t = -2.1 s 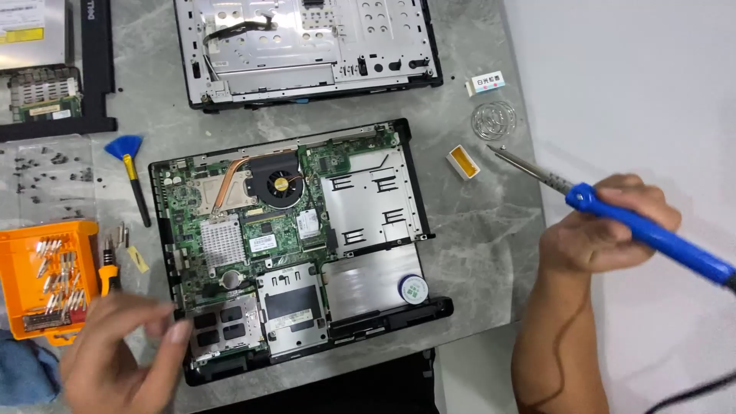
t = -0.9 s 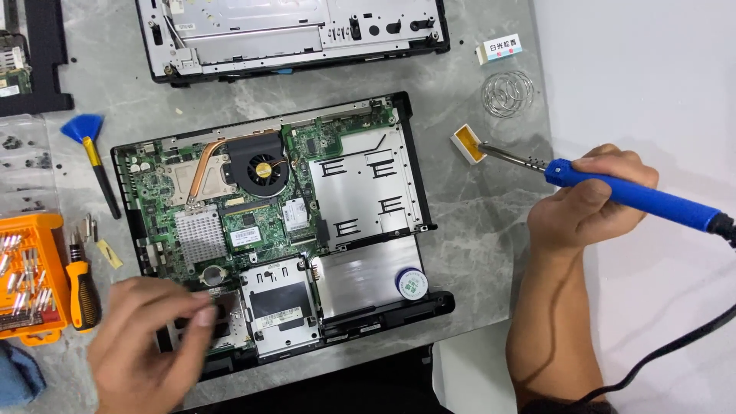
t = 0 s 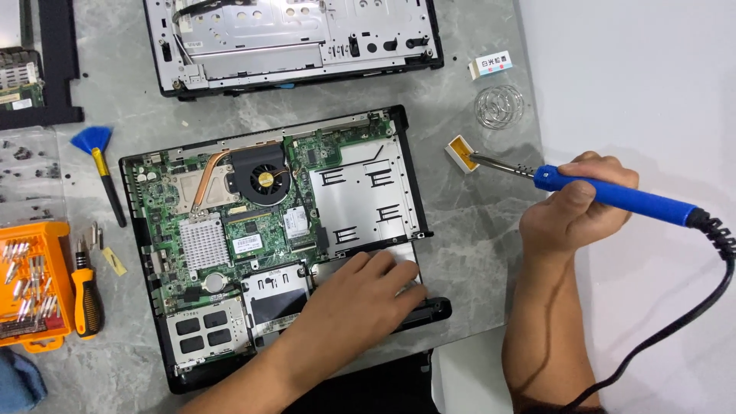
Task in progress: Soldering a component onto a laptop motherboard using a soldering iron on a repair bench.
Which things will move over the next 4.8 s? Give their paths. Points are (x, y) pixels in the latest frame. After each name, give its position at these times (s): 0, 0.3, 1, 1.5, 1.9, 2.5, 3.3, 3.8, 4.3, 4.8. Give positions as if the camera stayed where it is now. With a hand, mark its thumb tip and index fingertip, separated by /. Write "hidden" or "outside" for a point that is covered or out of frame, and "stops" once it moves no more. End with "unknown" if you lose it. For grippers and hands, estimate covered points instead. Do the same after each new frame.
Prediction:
blue soldering iron: (587, 189) (581, 186) (597, 178) (582, 167) (580, 166) (579, 166) (659, 223) (607, 257) (529, 212) (432, 217)
small blue solder spool: hidden hidden hidden hidden hidden hidden (386, 298) (261, 332) (122, 337) (68, 359)
small white tray of amber rosin: (462, 153) (462, 153) (469, 138) (466, 139) (466, 139) (466, 139) (466, 139) (466, 139) (466, 139) hidden
left hand: (390, 298)/(413, 294) (367, 303)/(404, 294) (365, 307)/(403, 296) (370, 304)/(401, 297) (372, 302)/(399, 296) (372, 302)/(401, 294) (390, 317)/(397, 285) (245, 344)/(275, 319) (140, 332)/(139, 315) (96, 341)/(87, 340)
right hand: (591, 187)/(570, 170) (584, 180)/(564, 168) (598, 171)/(584, 159) (577, 158)/(566, 151) (578, 154)/(564, 150) (576, 153)/(564, 149) (695, 232)/(654, 207) (673, 280)/(618, 248) (550, 237)/(545, 247) (478, 292)/(465, 291)

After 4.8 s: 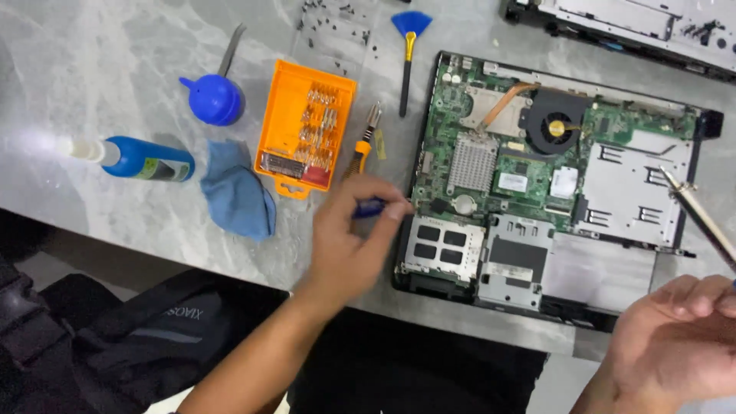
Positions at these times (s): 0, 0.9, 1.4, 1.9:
small blue solder spool: (369, 208) (389, 155) (388, 156) (395, 124)
left hand: (399, 203)/(398, 199) (411, 158)/(415, 143) (400, 155)/(400, 144) (413, 119)/(412, 112)

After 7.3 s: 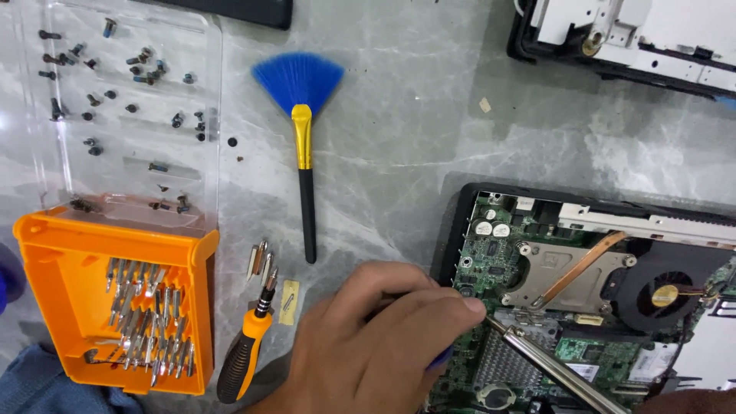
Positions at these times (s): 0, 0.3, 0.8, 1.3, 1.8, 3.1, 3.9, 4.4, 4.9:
blue soldering iron: hidden (597, 387) outside outside outside outside outside stops
small blue solder spool: (438, 358) (431, 355) (420, 355) (418, 351) (415, 354) (416, 357) (417, 353) stops
left hand: (432, 331)/(479, 303) (426, 333)/(469, 311) (444, 361)/(455, 319) (443, 356)/(459, 312) (447, 358)/(457, 309) (445, 359)/(461, 322) (443, 357)/(461, 315) stops

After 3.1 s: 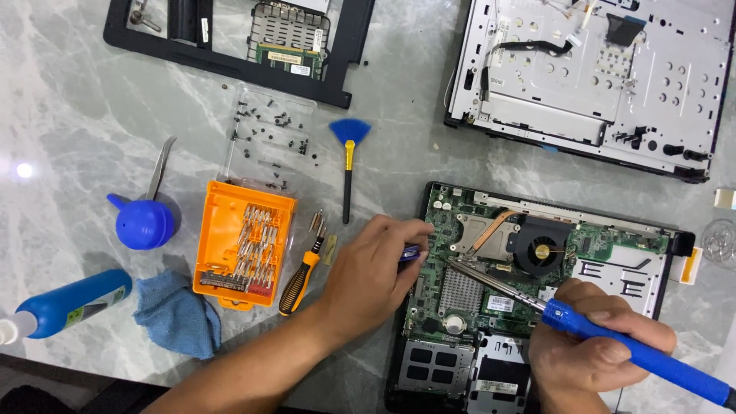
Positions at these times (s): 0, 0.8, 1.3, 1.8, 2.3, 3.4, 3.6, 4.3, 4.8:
blue soldering iron: (587, 330) (587, 330) (587, 330) (586, 330) (586, 330) (585, 329) (587, 329) (597, 342) (605, 344)
right hand: (614, 343)/(605, 318) (619, 343)/(608, 319) (614, 341)/(608, 318) (613, 341)/(607, 318) (616, 341)/(607, 317) (613, 340)/(607, 317) (617, 343)/(608, 318) (621, 353)/(609, 325) (642, 357)/(618, 330)

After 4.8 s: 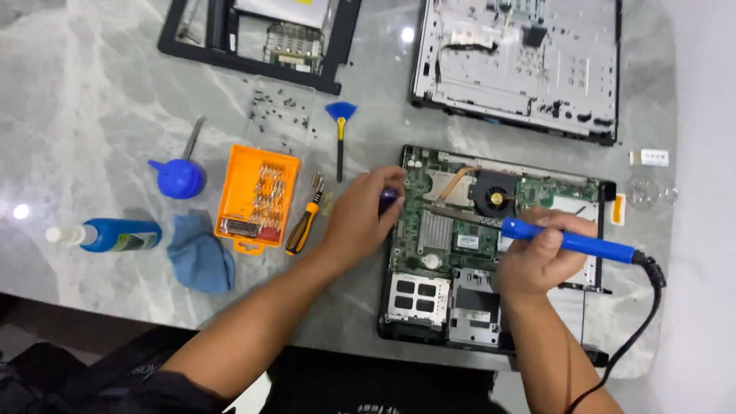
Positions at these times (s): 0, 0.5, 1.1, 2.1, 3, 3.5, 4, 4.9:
blue soldering iron: (538, 235) (529, 234) (527, 229) stops
right hand: (560, 231)/(548, 227) (547, 233)/(535, 229) (541, 231)/(538, 221) (537, 226)/(534, 221) stops

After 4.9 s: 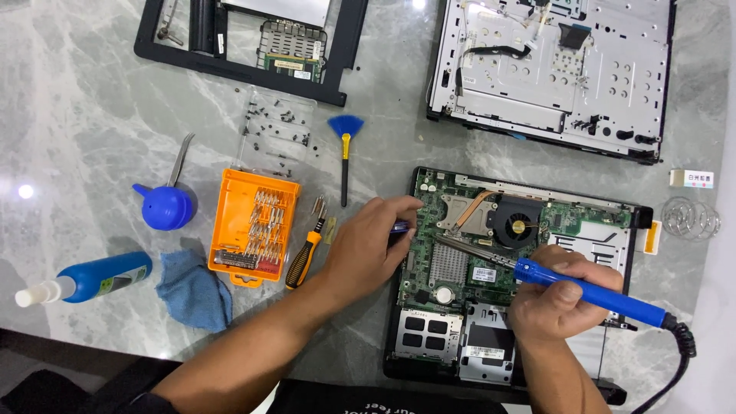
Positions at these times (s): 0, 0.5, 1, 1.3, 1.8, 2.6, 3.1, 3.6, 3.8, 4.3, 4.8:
right hand: (570, 286)/(565, 271) (570, 286)/(567, 270) (570, 287)/(566, 270) (569, 287)/(567, 270) (570, 286)/(566, 268) (578, 285)/(573, 271) (574, 283)/(570, 270) (570, 283)/(568, 268) (571, 285)/(569, 267) (571, 284)/(568, 268) (586, 286)/(581, 270)

